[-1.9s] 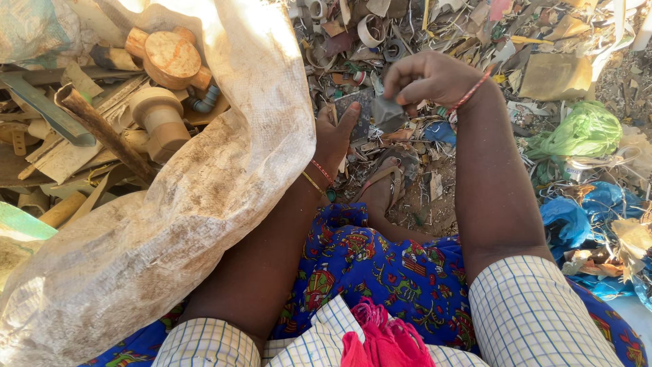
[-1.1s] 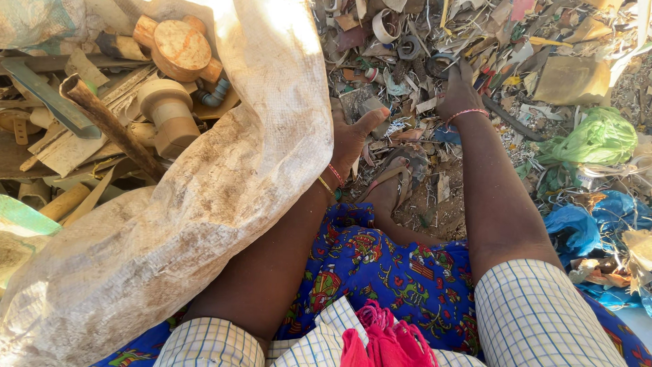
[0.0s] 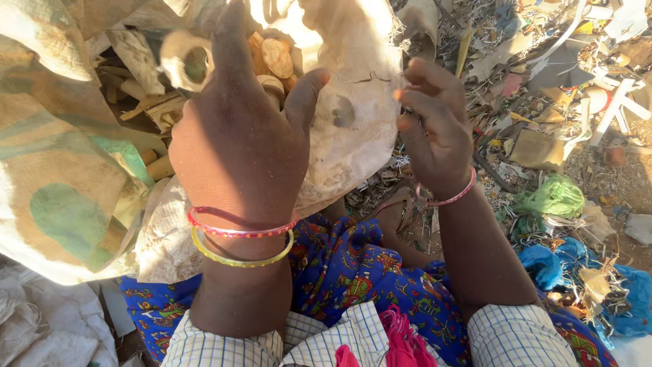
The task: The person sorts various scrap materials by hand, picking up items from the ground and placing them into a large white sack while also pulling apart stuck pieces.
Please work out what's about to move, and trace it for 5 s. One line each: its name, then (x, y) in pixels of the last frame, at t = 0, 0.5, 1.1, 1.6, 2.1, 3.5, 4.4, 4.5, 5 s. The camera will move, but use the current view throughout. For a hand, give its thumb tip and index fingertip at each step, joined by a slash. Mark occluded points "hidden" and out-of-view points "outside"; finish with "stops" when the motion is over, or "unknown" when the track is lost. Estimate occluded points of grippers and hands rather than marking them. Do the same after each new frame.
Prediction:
blue-grey pipe fitting: (187, 61) (264, 132) stops
large curved beige plastic piece: (420, 25) (420, 25) (438, 49) (420, 159) hidden (401, 173) (401, 152) (403, 150) (393, 145)
round white plastic lid: hidden hidden hidden hidden hidden (460, 131) (491, 98) (459, 98) (431, 103)
left hand: (322, 73)/(238, 0) (435, 173)/(437, 161) (397, 144)/(394, 134) (409, 151)/(405, 142) (380, 163)/(375, 157) (393, 143)/(388, 142) (400, 132)/(399, 138) (394, 127)/(395, 133) (384, 131)/(384, 135)
right hand: (393, 122)/(396, 95) (420, 95)/(418, 85) (457, 81)/(457, 74) (427, 118)/(420, 114) (411, 125)/(420, 112) (457, 140)/(461, 126) (510, 131)/(522, 119) (479, 135)/(489, 120) (460, 144)/(468, 130)

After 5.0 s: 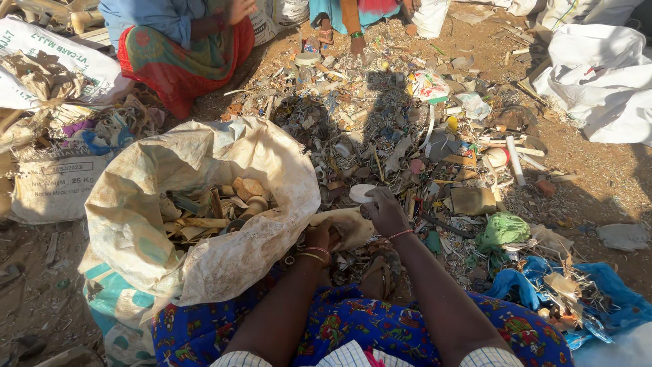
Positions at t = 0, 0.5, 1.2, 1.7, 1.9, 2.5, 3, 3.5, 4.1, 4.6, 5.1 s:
large curved beige plastic piece: (344, 226) (338, 228) (229, 166) (204, 229) stops
round white plastic lid: (363, 193) (345, 209) (278, 170) (270, 188) stops
white plastic pipe ring: hidden hidden (358, 226) (358, 226) (358, 226) (371, 227) (355, 215) (351, 214) (364, 214) (352, 218) (349, 235)
round brown cap: hidden hidden hidden hidden hidden hidden hidden (345, 216) (344, 212) (349, 200) (441, 192)
left hand: (329, 217)/(332, 221) (338, 213)/(339, 219) (279, 193)/(242, 176) (379, 240)/(363, 223) (345, 245)/(331, 238) (361, 243)/(344, 222) (366, 232)/(349, 202) (363, 220)/(348, 200) (338, 201)/(344, 200) (366, 221)/(342, 201) (361, 242)/(346, 221)
right hand: (366, 204)/(368, 195) (352, 225)/(353, 218) (398, 183)/(396, 177) (382, 190)/(380, 185) (391, 182)/(390, 181) (367, 248)/(363, 233) (357, 214)/(356, 207) (354, 201)/(348, 201) (363, 203)/(356, 205) (355, 200)/(356, 205) (444, 192)/(441, 192)

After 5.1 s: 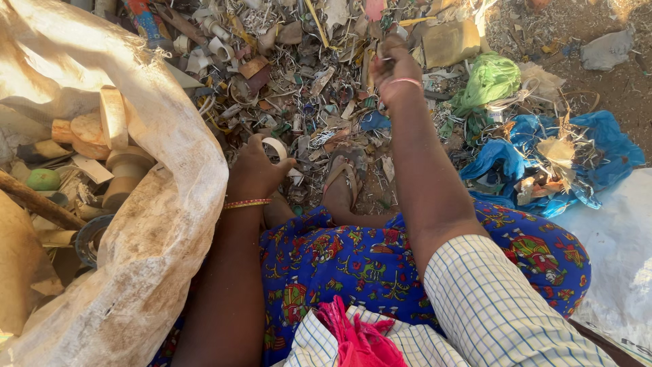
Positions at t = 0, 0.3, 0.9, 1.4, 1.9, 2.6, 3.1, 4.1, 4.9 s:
white plastic pipe ring: (273, 151) (266, 147) (271, 147) (256, 133) (244, 131) (243, 127) (252, 133) hidden hidden
small flat beige scrap: hidden hidden hidden (317, 90) (252, 117) (252, 122) (261, 126) hidden hidden
left hand: (292, 163)/(261, 135) (286, 160)/(252, 133) (288, 161)/(253, 136) (266, 137)/(242, 125) (253, 126)/(253, 117) (251, 131)/(244, 113) (253, 121)/(253, 114) (237, 116)/(228, 111) (240, 118)/(234, 112)
right hand: (393, 47)/(388, 48) (484, 26)/(471, 28) (328, 131)/(319, 112) (318, 90)/(323, 93) (257, 121)/(255, 120) (388, 69)/(385, 77) (331, 121)/(332, 115) (302, 144)/(295, 126) (373, 80)/(380, 68)

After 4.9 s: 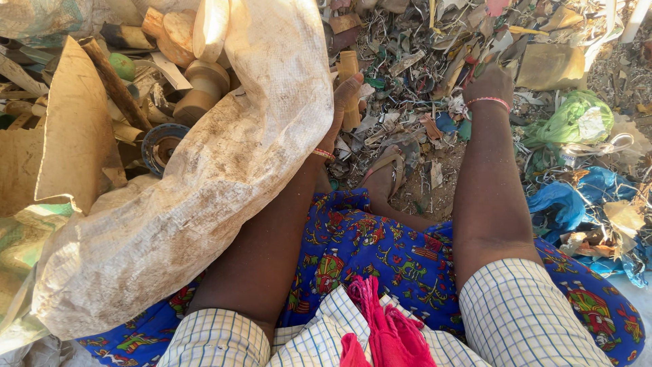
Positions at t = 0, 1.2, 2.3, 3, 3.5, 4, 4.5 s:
flat tan plastic strip: (349, 90) (350, 92) (355, 98) (346, 96) (356, 103) (359, 90) (351, 79)
white threaded tap fitting: hidden hidden (361, 82) (344, 86) (352, 96) (355, 86) (362, 80)
left hand: (354, 77)/(340, 68) (357, 84)/(338, 72) (325, 74)/(304, 56) (355, 80)/(316, 62) (369, 86)/(366, 87) (358, 80)/(341, 65) (343, 80)/(321, 63)
right hand: (471, 89)/(483, 79) (371, 127)/(365, 111) (365, 72)/(363, 59) (419, 102)/(428, 81) (390, 105)/(398, 95) (372, 106)/(367, 97) (369, 101)/(363, 96)

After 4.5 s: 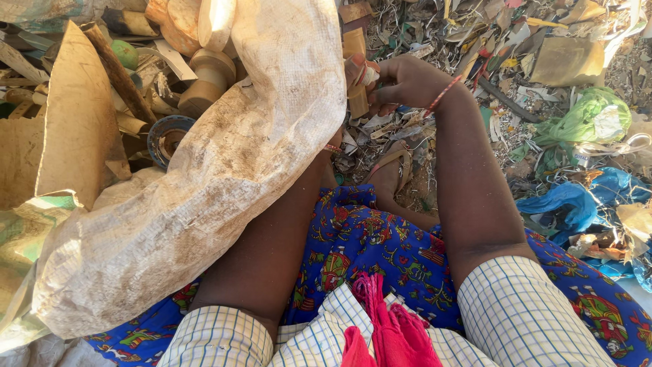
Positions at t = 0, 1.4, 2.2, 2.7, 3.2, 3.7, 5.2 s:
flat tan plastic strip: (356, 73) (352, 85) hidden hidden (176, 54) stops
white threaded tap fitting: (367, 74) (356, 85) (400, 93) (312, 81) (202, 66) stops
red plastic cap: hidden hidden (431, 48) (340, 40) (253, 33) (172, 27) (172, 27)
dirty grey pipe coupling: hidden hidden (420, 15) (286, 34) (133, 56) stops
left hand: (349, 74)/(326, 56) (361, 74)/(337, 60) (437, 118)/(409, 59) (275, 97)/(168, 10) (376, 131)/(378, 113) (343, 106)/(335, 89) (337, 83)/(322, 70)
right hand: (373, 96)/(368, 90) (350, 127)/(354, 103) (439, 10)/outside (303, 50)/outside (356, 133)/(357, 114) (371, 127)/(373, 114) (347, 149)/(342, 115)

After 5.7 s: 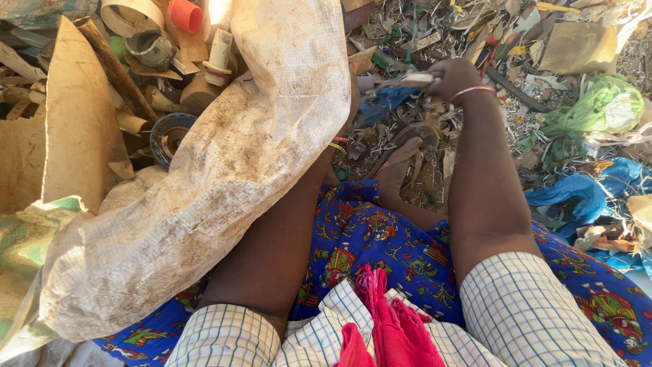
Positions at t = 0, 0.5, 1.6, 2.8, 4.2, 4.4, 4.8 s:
tangled blue rag: (385, 102) (377, 114) (422, 82) (396, 102) (379, 81) (418, 66) (552, 34)
white strip with red scrap: (416, 79) (414, 86) (473, 13) (399, 64) (363, 24) hidden hidden
left hand: (354, 69)/(334, 53) (358, 67)/(342, 59) (364, 72)/(348, 66) (362, 72)/(350, 70) (363, 74)/(349, 77) (355, 72)/(346, 68) (353, 80)/(345, 76)
right hand: (428, 91)/(426, 79) (410, 118)/(454, 78) (500, 42)/(508, 15) (411, 91)/(408, 87) (377, 99)/(379, 81) (414, 84)/(413, 77) (526, 58)/(524, 49)

